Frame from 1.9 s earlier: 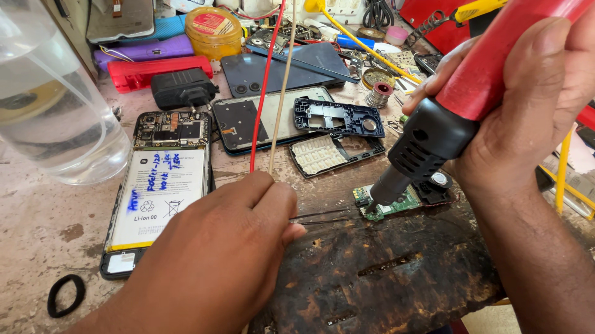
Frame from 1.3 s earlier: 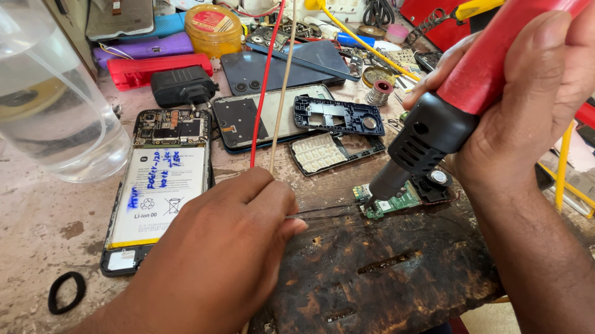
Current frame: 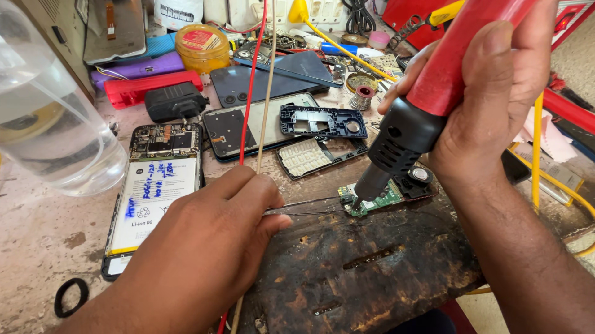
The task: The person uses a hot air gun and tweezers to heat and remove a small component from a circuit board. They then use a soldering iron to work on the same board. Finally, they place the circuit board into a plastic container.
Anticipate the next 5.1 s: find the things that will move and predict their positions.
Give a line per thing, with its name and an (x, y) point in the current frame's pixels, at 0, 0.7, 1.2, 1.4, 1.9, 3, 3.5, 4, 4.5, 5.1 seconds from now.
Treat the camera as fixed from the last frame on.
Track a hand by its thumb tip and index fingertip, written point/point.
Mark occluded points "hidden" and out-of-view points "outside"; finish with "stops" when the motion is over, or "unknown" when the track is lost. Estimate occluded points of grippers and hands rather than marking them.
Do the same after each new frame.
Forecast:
left hand: (284, 226)/(268, 208) (284, 229)/(268, 215) (285, 228)/(269, 217) stops
right hand: (490, 65)/(489, 13) (487, 62)/(480, 20) (485, 59)/(473, 27) (482, 59)/(472, 26) (481, 60)/(471, 25) (479, 60)/(478, 18) (479, 60)/(474, 20) (475, 59)/(465, 29) (475, 58)/(464, 24) (478, 52)/(463, 25)

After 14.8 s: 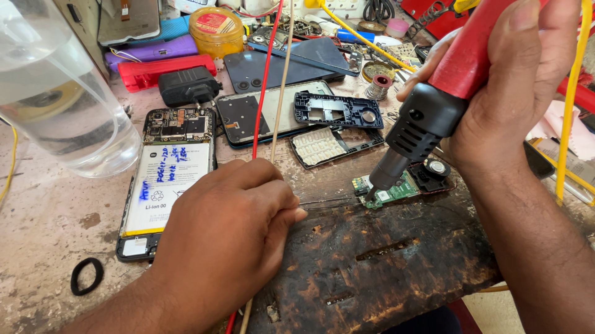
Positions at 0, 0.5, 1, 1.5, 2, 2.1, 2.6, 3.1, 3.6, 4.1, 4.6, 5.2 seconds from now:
right hand: (520, 42)/(499, 18) (520, 39)/(493, 26) (523, 36)/(495, 27) (519, 38)/(490, 32) (519, 40)/(491, 29) (516, 38)/(490, 26) (515, 40)/(490, 25) (518, 39)/(485, 34) stops

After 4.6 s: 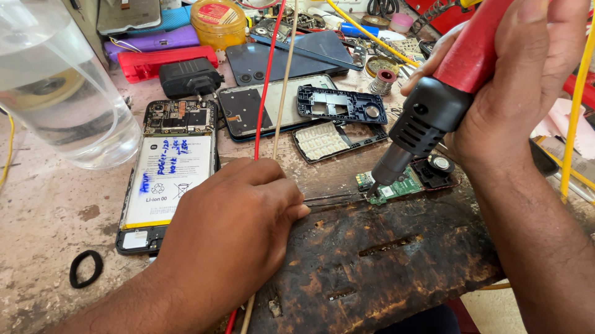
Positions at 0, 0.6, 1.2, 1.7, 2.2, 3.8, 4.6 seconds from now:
right hand: (530, 40)/(492, 28) (527, 35)/(494, 25) (526, 33)/(497, 16) (529, 36)/(494, 28) stops

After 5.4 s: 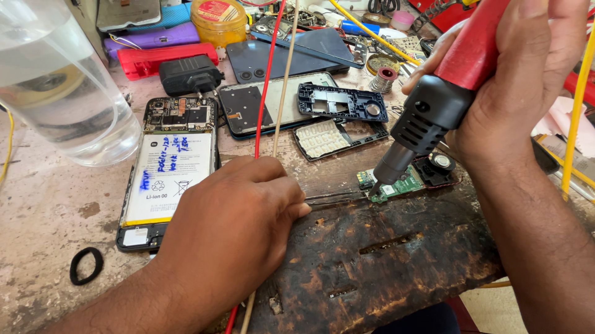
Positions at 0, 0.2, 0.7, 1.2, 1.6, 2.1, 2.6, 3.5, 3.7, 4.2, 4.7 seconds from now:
metal tweezers: (327, 199) (328, 199) (327, 199) (326, 199) (326, 199) (326, 200) (324, 200) (320, 197) (319, 195) (314, 198) hidden
left hand: (300, 212)/(289, 214) (297, 212)/(288, 215) (300, 211)/(288, 214) (299, 212)/(285, 215) (297, 211)/(285, 216) (297, 212)/(284, 217) (285, 217)/(283, 218) (275, 210)/(281, 214) (276, 207)/(282, 206) (292, 201)/(282, 197) (255, 231)/(273, 199)
right hand: (532, 30)/(494, 23) (529, 35)/(493, 24) (532, 31)/(493, 20) (533, 28)/(495, 20) (530, 30)/(493, 24) (531, 24)/(496, 21) (532, 25)/(492, 27) (536, 24)/(491, 35) (537, 23)/(494, 33) stops

